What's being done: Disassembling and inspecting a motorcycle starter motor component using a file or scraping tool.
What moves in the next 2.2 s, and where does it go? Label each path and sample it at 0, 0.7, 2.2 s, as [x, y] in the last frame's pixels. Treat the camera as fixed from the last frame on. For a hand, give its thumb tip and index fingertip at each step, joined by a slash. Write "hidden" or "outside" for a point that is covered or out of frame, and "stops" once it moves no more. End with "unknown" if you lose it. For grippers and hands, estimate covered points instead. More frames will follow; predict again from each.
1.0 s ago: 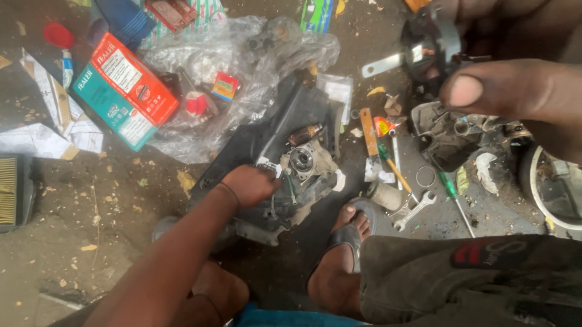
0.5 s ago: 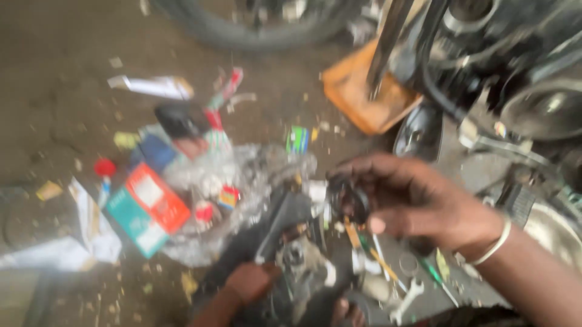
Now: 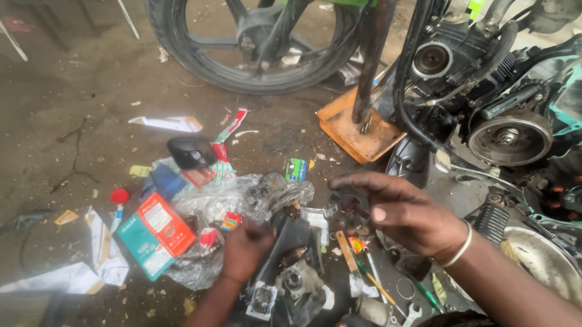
round black starter motor brush holder: [349, 210] [352, 219] [376, 217]
left hand: [274, 234]/[266, 235] [331, 217]/[316, 213] [350, 219]/[331, 209]
right hand: [379, 217]/[335, 187] [377, 212]/[336, 203] [412, 216]/[352, 203]

